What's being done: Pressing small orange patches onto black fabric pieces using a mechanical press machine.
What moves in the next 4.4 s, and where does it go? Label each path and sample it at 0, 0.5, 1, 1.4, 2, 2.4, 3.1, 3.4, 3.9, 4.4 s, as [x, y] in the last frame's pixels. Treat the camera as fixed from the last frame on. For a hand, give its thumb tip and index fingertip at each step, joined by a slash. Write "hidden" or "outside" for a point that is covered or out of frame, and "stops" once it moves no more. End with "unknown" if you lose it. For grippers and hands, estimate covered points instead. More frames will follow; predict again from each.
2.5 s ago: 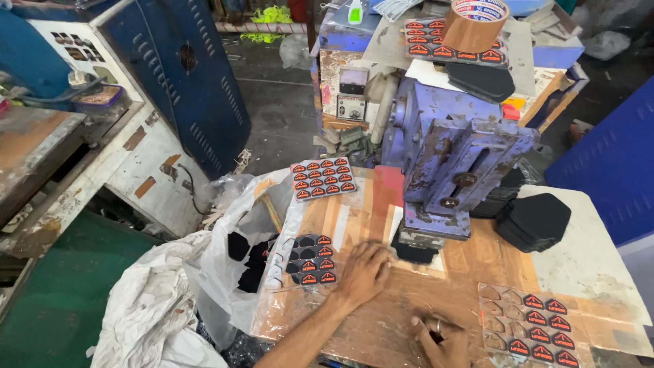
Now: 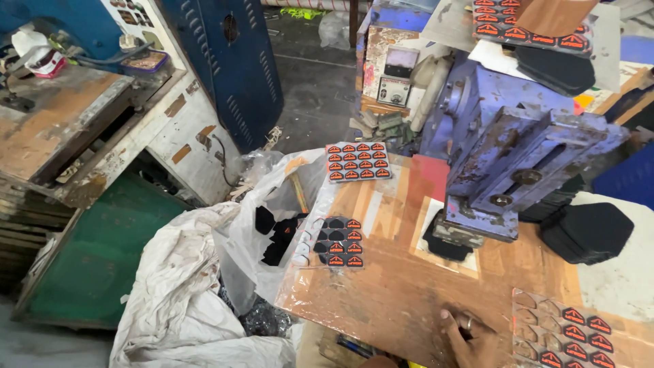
clear sheet of orange patches: [562, 332] [562, 332] [562, 332] [562, 332] outside [427, 285] [453, 260] [455, 261] [460, 260] [479, 257]
right hand: [446, 313]/[447, 315] [445, 315]/[447, 317] [445, 318]/[448, 325] [450, 327]/[451, 327] outside [457, 318]/[457, 297] [479, 262]/[477, 260] [480, 262]/[477, 256] [481, 261]/[478, 255] [487, 288]/[487, 286]

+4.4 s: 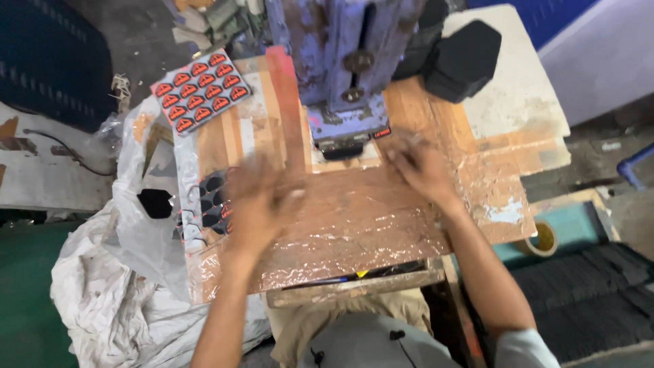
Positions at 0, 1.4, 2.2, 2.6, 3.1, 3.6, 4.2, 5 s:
clear sheet of orange patches: [209, 204] [406, 205] [421, 158] [420, 151] [422, 153] [423, 156] [425, 162] [420, 169]
clear sheet of orange patches: [363, 138] [363, 138] [363, 138] [363, 138] [363, 138] [370, 135] [312, 183] [304, 187]
black hexagonal fabric piece: [215, 198] [316, 183] [178, 195] hidden hidden hidden hidden hidden
black hexagonal fabric piece: [342, 151] [342, 151] [342, 151] [342, 151] [342, 151] [350, 143] [296, 191] [287, 195]
left hand: [306, 190]/[279, 163] [351, 194]/[334, 182] [191, 187]/[173, 174] [44, 119]/outside outside [354, 141]/[320, 89] [315, 206]/[286, 152] [300, 195]/[287, 175]
right hand: [395, 154]/[395, 151] [429, 191]/[430, 179] [448, 155]/[448, 146] [445, 149]/[447, 138] unknown

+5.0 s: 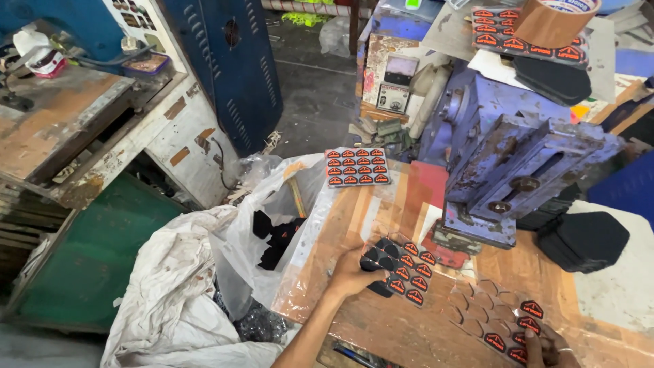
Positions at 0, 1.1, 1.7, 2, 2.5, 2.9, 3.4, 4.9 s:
clear sheet of orange patches: [498, 319] [548, 342] [548, 342] [548, 342] [548, 342] [548, 342] [525, 354] [412, 237]
clear sheet of orange patches: [399, 270] [351, 252] [339, 249] [350, 251] [333, 249] stops
black hexagonal fabric piece: [380, 270] [330, 257] [320, 252] [313, 256] [319, 254] stops
black hexagonal fabric piece: hidden [602, 241] [602, 241] [457, 288] [443, 269] stops
left hand: [387, 276]/[383, 255] [335, 263]/[333, 248] [323, 257]/[319, 244] [365, 258]/[346, 221] [423, 287]/[425, 257] [425, 287]/[426, 260] [423, 291]/[425, 260] [426, 294]/[424, 257]
right hand: [530, 331]/[533, 326] [592, 296]/[632, 277] [601, 313]/[592, 293] [429, 354]/[453, 313] [445, 303]/[457, 271] [449, 316]/[474, 315] outside [465, 272]/[465, 270]

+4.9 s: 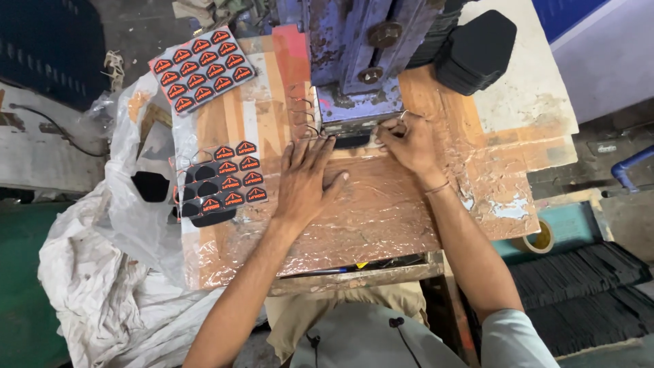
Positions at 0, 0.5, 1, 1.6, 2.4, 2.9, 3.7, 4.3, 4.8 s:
clear sheet of orange patches: [312, 118] [312, 112] [303, 118] [303, 118] [303, 118] [306, 111] [232, 185] [196, 200] [213, 213]
clear sheet of orange patches: [222, 181] [222, 181] [190, 206] [321, 206] [420, 159] [445, 175] [472, 185] stops
black hexagonal fabric piece: [208, 195] [208, 195] [173, 219] [308, 197] [200, 192] hidden hidden hidden hidden
black hexagonal fabric piece: [352, 140] [352, 140] [352, 140] [352, 140] [352, 140] [352, 140] [233, 196] [192, 198] [223, 213]
black hexagonal fabric piece: hidden hidden hidden hidden hidden [479, 41] [483, 43] [345, 135] [343, 137]
left hand: [345, 174]/[330, 136] [348, 172]/[333, 134] [190, 229]/[175, 217] [286, 166]/[295, 153] [250, 200]/[248, 186] [321, 145]/[292, 107] [240, 221]/[200, 162] [243, 166]/[221, 133] [302, 178]/[273, 148]
right hand: [378, 129]/[378, 126] [380, 129]/[379, 127] [412, 196]/[408, 183] [350, 188]/[337, 178] [445, 184]/[450, 161] [484, 175]/[489, 158] [504, 81]/[511, 80] [359, 176]/[362, 134] [362, 171]/[362, 141]

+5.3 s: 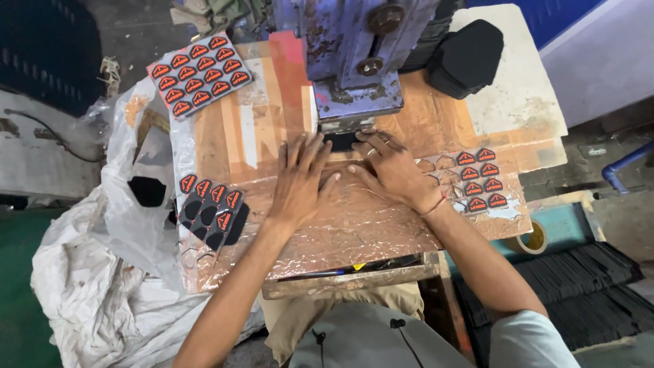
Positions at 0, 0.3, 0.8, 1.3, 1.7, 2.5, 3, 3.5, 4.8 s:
clear sheet of orange patches: [207, 217] [207, 217] [207, 217] [207, 217] [207, 217] [207, 217] [309, 212] [342, 284] [463, 173]
clear sheet of orange patches: [467, 183] [456, 178] [378, 182] [342, 154] [340, 153] [340, 151] [340, 151] [340, 151] [333, 159]
black hexagonal fabric piece: [218, 217] [218, 217] [218, 217] [218, 217] [218, 217] [218, 217] [312, 202] [324, 203] hidden
black hexagonal fabric piece: [342, 141] [346, 137] [346, 137] [346, 137] [346, 137] [346, 137] [346, 137] [346, 137] [325, 121]
left hand: [338, 175]/[326, 142] [336, 175]/[326, 143] [333, 177]/[325, 140] [324, 170]/[327, 141] [323, 169]/[327, 140] [229, 178]/[193, 161] [308, 187]/[294, 180] [324, 185]/[310, 201] [333, 133]/[316, 93]
right hand: [351, 169]/[356, 146] [444, 170]/[495, 142] [406, 168]/[398, 168] [373, 145]/[376, 120] [372, 142]/[379, 119] [410, 182]/[406, 165] [335, 193]/[330, 178] [377, 303]/[375, 302] [460, 86]/[483, 54]

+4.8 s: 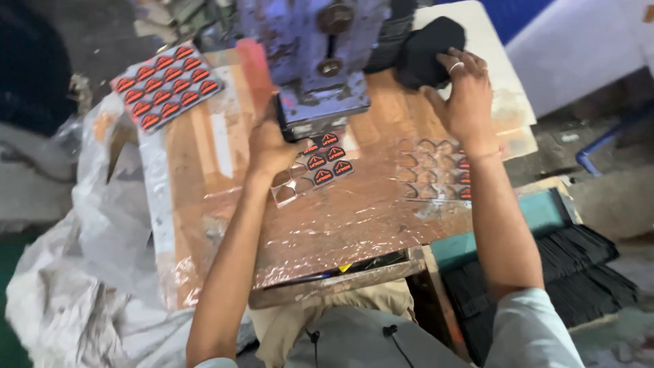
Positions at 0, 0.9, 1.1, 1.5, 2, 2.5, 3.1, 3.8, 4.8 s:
clear sheet of orange patches: [437, 171] [437, 171] [437, 171] [424, 169] [342, 156] [286, 205] [297, 169] [293, 169] [291, 167]
clear sheet of orange patches: [309, 168] [205, 220] [205, 220] [205, 220] [205, 220] [205, 220] [205, 220] [205, 220] [204, 254]
black hexagonal fabric piece: [296, 131] [194, 181] [194, 181] [194, 181] [194, 181] [194, 181] [194, 181] [194, 181] [158, 240]
black hexagonal fabric piece: [433, 46] [311, 142] [314, 148] stops
left hand: [307, 142]/[287, 105] [313, 173]/[300, 139] [313, 181]/[301, 150] [311, 180]/[300, 150] [311, 183]/[298, 151] [310, 201]/[305, 157] [306, 185]/[300, 151] [302, 182]/[300, 151] [186, 243]/[179, 227]
right hand: [424, 87]/[442, 55] [332, 181]/[330, 141] [336, 175]/[335, 140] [418, 176]/[454, 147] [377, 176]/[368, 173] [324, 221]/[319, 199] [331, 161]/[335, 140] [329, 167]/[332, 154] [349, 232]/[342, 202]

